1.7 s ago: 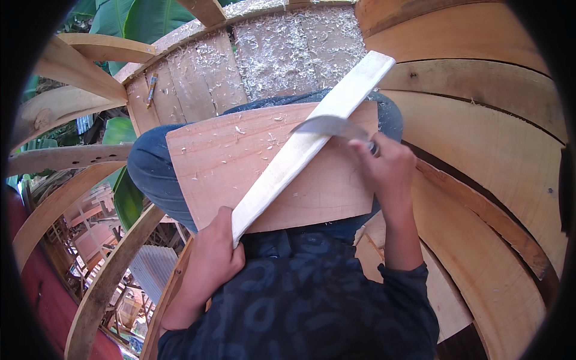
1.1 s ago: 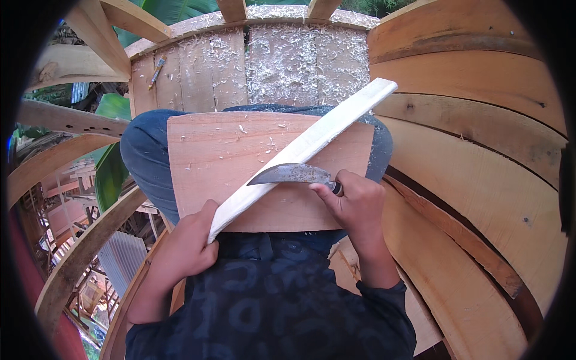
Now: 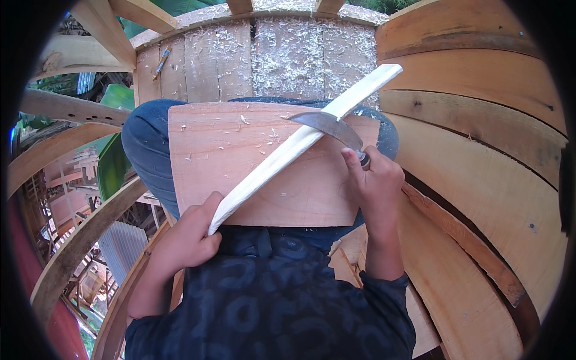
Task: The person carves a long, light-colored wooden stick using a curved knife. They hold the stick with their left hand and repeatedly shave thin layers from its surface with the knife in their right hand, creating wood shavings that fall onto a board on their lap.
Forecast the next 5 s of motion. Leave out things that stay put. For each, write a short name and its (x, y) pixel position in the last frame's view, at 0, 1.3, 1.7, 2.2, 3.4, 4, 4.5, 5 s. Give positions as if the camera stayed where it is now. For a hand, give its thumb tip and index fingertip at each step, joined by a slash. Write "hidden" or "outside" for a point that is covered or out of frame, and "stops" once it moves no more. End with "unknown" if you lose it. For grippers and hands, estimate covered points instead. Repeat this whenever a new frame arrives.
long pale wooden stick: (295, 147) (291, 155) (295, 153) (292, 152) (281, 178) (279, 165) (285, 151) (280, 135)
curved knife: (342, 131) (327, 147) (357, 126) (339, 132) (372, 127) (349, 134) (335, 138) (357, 137)
left hand: (214, 236)/(221, 210) (218, 231)/(224, 209) (221, 232)/(225, 210) (218, 233)/(223, 209) (225, 224)/(218, 199) (203, 227)/(192, 213) (194, 224)/(190, 215) (184, 217)/(182, 215)
right hand: (337, 153)/(363, 170) (327, 164)/(352, 178) (348, 149)/(366, 167) (337, 153)/(359, 165) (326, 150)/(330, 148) (316, 150)/(321, 155) (322, 161)/(327, 175) (348, 157)/(356, 174)

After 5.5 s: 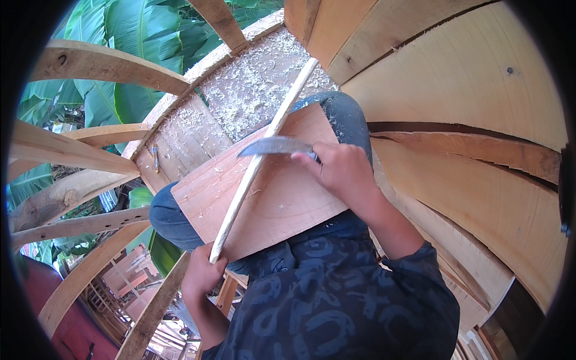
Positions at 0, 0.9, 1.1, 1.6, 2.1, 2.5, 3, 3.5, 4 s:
long pale wooden stick: (256, 162) (248, 150) (248, 150) (248, 151) (256, 154) (255, 158) (259, 154) (261, 156) (277, 167)
curved knife: (290, 147) (290, 137) (289, 137) (290, 137) (277, 167) (281, 149) (288, 135) (289, 135) (307, 130)
left hand: (222, 258)/(218, 260) (217, 254)/(216, 257) (217, 254)/(216, 257) (218, 254)/(217, 257) (223, 255)/(221, 256) (225, 254)/(222, 257) (226, 254)/(223, 253) (229, 256)/(226, 252) (243, 253)/(235, 248)
right hand: (296, 159)/(322, 161) (294, 150)/(318, 157) (293, 150)/(318, 158) (293, 150)/(317, 157) (290, 168)/(316, 166) (291, 156)/(319, 159) (290, 152)/(316, 155) (299, 146)/(327, 152) (308, 149)/(336, 155)

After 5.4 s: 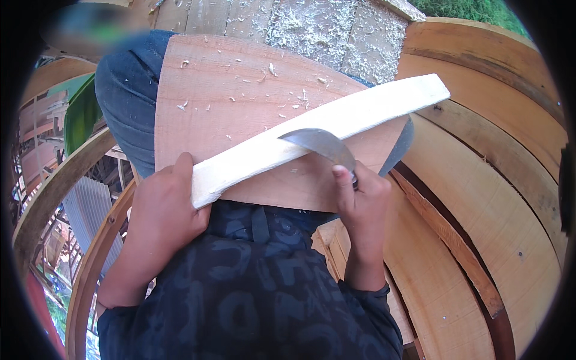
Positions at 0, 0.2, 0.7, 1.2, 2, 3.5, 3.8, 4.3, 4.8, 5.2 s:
long pale wooden stick: (301, 135) (294, 140) (274, 150) (266, 153) (261, 155) (255, 156) (264, 155) (266, 154) (268, 151) (270, 150)
curved knife: (334, 148) (394, 131) (345, 150) (293, 174) (274, 188) (336, 160) (348, 177) (321, 162) (283, 180) (307, 170)
right hand: (348, 154)/(359, 173) (377, 144)/(380, 168) (341, 165)/(353, 180) (287, 191)/(312, 202) (268, 204)/(300, 214) (330, 179)/(343, 196) (336, 191)/(348, 192) (320, 174)/(340, 192) (276, 196)/(305, 204) (307, 179)/(333, 192)

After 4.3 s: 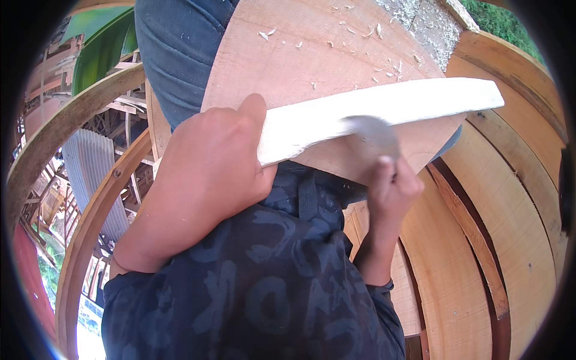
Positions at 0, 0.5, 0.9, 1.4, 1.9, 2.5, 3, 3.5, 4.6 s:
long pale wooden stick: (342, 114) (343, 112) (346, 111) (350, 114) (352, 109) (356, 114) (353, 115) (348, 118) (349, 124)
curved knife: (382, 138) (343, 148) (367, 142) (351, 147) (424, 124) (375, 148) (365, 150) (410, 139) (335, 157)
left hand: (260, 149)/(245, 131) (259, 148)/(247, 126) (263, 147)/(248, 129) (260, 150)/(246, 132) (259, 153)/(245, 132) (259, 160)/(247, 137) (256, 172)/(243, 153) (252, 187)/(247, 168) (252, 197)/(246, 189)
right hand: (384, 149)/(392, 172) (336, 163)/(359, 178) (371, 151)/(385, 171) (348, 163)/(369, 177) (417, 140)/(416, 163) (379, 153)/(399, 174) (360, 162)/(387, 179) (404, 154)/(412, 171) (339, 167)/(372, 178)

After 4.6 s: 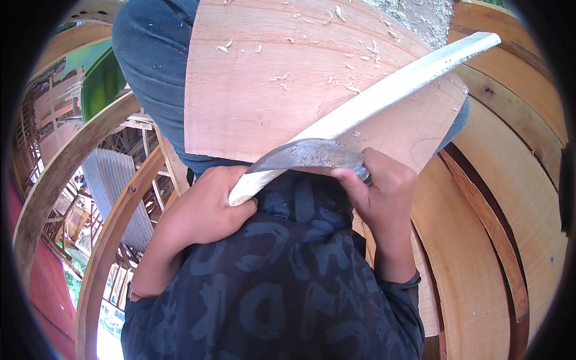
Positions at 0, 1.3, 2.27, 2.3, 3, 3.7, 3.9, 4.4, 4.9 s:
long pale wooden stick: (340, 120) (331, 125) (332, 85) (333, 84) (343, 91) (347, 94) (347, 92) (348, 94) (342, 97)
curved knife: (328, 156) (451, 105) (342, 124) (343, 123) (407, 122) (377, 131) (376, 127) (364, 128) (411, 103)
left hand: (249, 204)/(244, 196) (240, 207)/(230, 198) (255, 169)/(236, 135) (255, 170)/(237, 134) (276, 169)/(244, 136) (273, 178)/(255, 132) (270, 179)/(253, 133) (267, 174)/(252, 143) (273, 185)/(255, 136)
right hand: (332, 166)/(371, 174) (438, 125)/(438, 149) (343, 145)/(380, 165) (344, 144)/(382, 164) (408, 138)/(422, 163) (386, 145)/(410, 164) (371, 140)/(406, 158) (364, 146)/(400, 161) (404, 119)/(426, 143)

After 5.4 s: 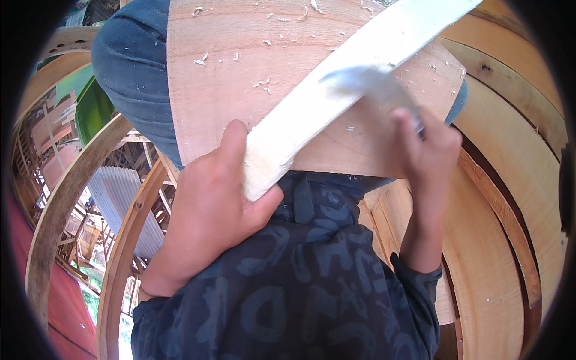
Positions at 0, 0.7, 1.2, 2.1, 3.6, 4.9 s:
long pale wooden stick: (330, 90) (332, 81) (330, 80) (342, 81) (339, 89) (356, 68)
curved knife: (387, 91) (373, 104) (414, 78) (445, 86) (373, 112) (436, 82)
left hand: (270, 184)/(245, 141) (261, 177)/(248, 149) (265, 181)/(247, 142) (291, 177)/(257, 136) (280, 189)/(272, 144) (270, 190)/(260, 140)
right hand: (386, 111)/(414, 136) (373, 121)/(410, 139) (395, 102)/(423, 126) (430, 122)/(438, 121) (386, 128)/(411, 144) (437, 102)/(440, 127)

